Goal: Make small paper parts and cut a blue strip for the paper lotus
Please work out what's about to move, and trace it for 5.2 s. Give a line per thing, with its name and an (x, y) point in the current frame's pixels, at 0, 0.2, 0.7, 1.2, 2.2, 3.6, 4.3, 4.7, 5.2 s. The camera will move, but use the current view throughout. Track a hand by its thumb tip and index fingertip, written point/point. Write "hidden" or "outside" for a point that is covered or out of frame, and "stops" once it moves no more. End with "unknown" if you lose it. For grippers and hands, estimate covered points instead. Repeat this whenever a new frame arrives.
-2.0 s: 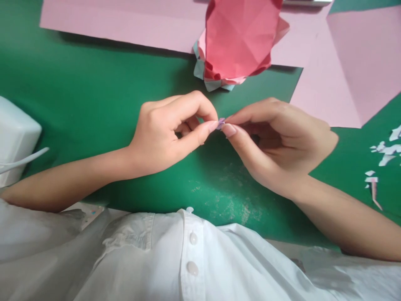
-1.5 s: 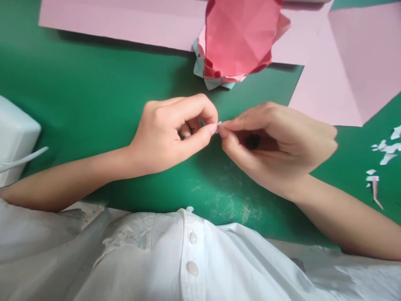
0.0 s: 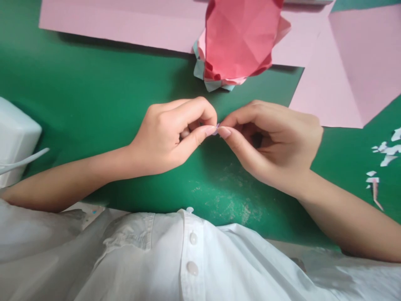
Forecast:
left hand: (216, 124)/(208, 134) (215, 125)/(207, 134) (219, 129)/(213, 132) (210, 126)/(214, 135) (216, 125)/(212, 132) (229, 133)/(211, 137) (229, 135)/(211, 133) (220, 131)/(207, 137) (224, 127)/(208, 134)

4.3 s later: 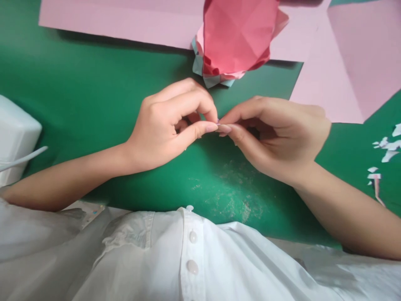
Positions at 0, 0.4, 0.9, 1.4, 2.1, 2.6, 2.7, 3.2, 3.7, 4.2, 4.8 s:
small folded purple paper piece: (218, 125) (214, 129) (221, 121) (223, 119) (221, 120) (222, 122) (222, 122) (223, 120) (223, 119) (223, 120) (224, 127)
left hand: (229, 129)/(211, 129) (219, 126)/(207, 133) (224, 121)/(207, 130) (220, 126)/(212, 130) (222, 124)/(209, 132) (214, 125)/(209, 129) (215, 126)/(210, 130) (219, 122)/(214, 129) (223, 121)/(212, 129) (221, 120)/(213, 129) (227, 127)/(213, 138)
right hand: (220, 126)/(222, 133) (220, 128)/(218, 135) (222, 125)/(228, 125) (221, 125)/(232, 123) (212, 136)/(225, 123) (214, 138)/(225, 125) (214, 138)/(226, 124) (213, 137)/(228, 125) (215, 130)/(225, 125) (216, 133)/(227, 124) (217, 142)/(232, 136)

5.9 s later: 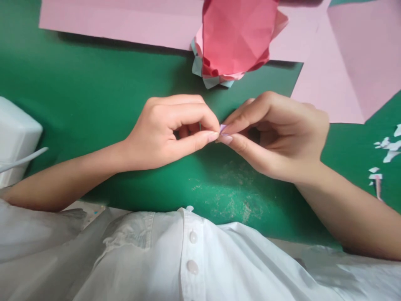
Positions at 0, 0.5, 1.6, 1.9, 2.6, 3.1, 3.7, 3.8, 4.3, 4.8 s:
small folded purple paper piece: (223, 130) (222, 133) (224, 125) (225, 125) (224, 125) (223, 122) (221, 122) (220, 122) (221, 120) (222, 119)
left hand: (220, 132)/(213, 141) (224, 140)/(210, 143) (227, 134)/(216, 129) (228, 127)/(208, 131) (219, 127)/(211, 135) (223, 123)/(214, 133) (219, 125)/(211, 135) (218, 126)/(209, 136) (218, 126)/(211, 133) (222, 126)/(215, 132)
right hand: (219, 138)/(230, 139) (219, 139)/(232, 139) (223, 130)/(233, 132) (224, 128)/(233, 131) (221, 131)/(228, 131) (222, 127)/(225, 131) (221, 129)/(224, 128) (220, 129)/(223, 130) (219, 127)/(223, 125) (214, 135)/(222, 124)

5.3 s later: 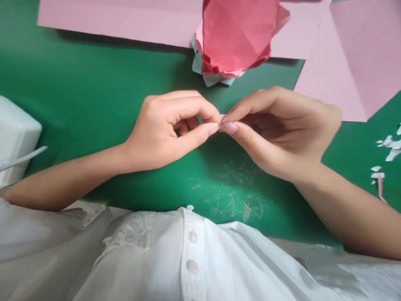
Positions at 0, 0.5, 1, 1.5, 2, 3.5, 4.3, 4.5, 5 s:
small folded purple paper piece: (223, 120) (223, 119) (225, 119) (225, 120) (225, 120) (216, 128) (217, 131) (221, 129) (224, 128)
left hand: (229, 127)/(216, 133) (226, 126)/(217, 132) (225, 124)/(217, 131) (228, 129)/(218, 133) (230, 128)/(219, 132) (204, 127)/(202, 136) (211, 122)/(207, 132) (213, 125)/(207, 128) (217, 127)/(210, 133)
right hand: (220, 129)/(224, 125) (216, 133)/(224, 125) (216, 135)/(227, 128) (217, 138)/(226, 130) (215, 141)/(228, 128) (220, 130)/(225, 133) (215, 133)/(220, 133) (221, 129)/(222, 128) (221, 130)/(222, 126)

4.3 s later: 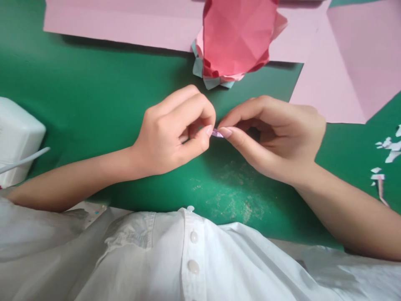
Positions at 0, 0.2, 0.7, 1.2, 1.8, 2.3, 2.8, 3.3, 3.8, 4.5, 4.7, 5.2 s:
small folded purple paper piece: (217, 133) (221, 132) (223, 131) (221, 130) (220, 126) (220, 125) (221, 126) (220, 126) (218, 126) (223, 126) (222, 128) (221, 130)
left hand: (211, 124)/(207, 134) (214, 127)/(207, 130) (217, 129)/(210, 136) (220, 128)/(210, 135) (220, 130)/(212, 128) (218, 125)/(211, 130) (218, 127)/(212, 132) (215, 125)/(211, 132) (215, 125)/(210, 132) (215, 126)/(215, 130) (220, 126)/(213, 130) (221, 128)/(213, 131)
right hand: (215, 135)/(220, 135) (221, 131)/(222, 130) (221, 132)/(222, 129) (215, 140)/(226, 124) (218, 135)/(228, 120) (218, 134)/(224, 123) (221, 133)/(229, 126) (220, 133)/(229, 127) (222, 129)/(224, 126) (226, 123)/(232, 128) (223, 127)/(229, 129) (224, 130)/(227, 135)

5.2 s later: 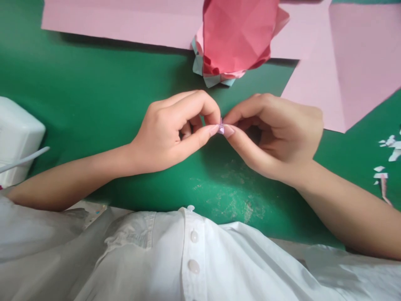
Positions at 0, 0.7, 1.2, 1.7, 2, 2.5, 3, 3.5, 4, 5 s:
left hand: (221, 127)/(213, 130) (224, 132)/(216, 130) (219, 126)/(217, 130) (218, 127)/(217, 128) (222, 127)/(217, 123) (217, 128)/(212, 126) (213, 125)/(208, 130) stops
right hand: (224, 128)/(227, 133) (228, 129)/(224, 135) (225, 129)/(230, 133) (223, 130)/(230, 134) (224, 130)/(234, 129) (224, 132)/(231, 133) (225, 129)/(228, 135) stops

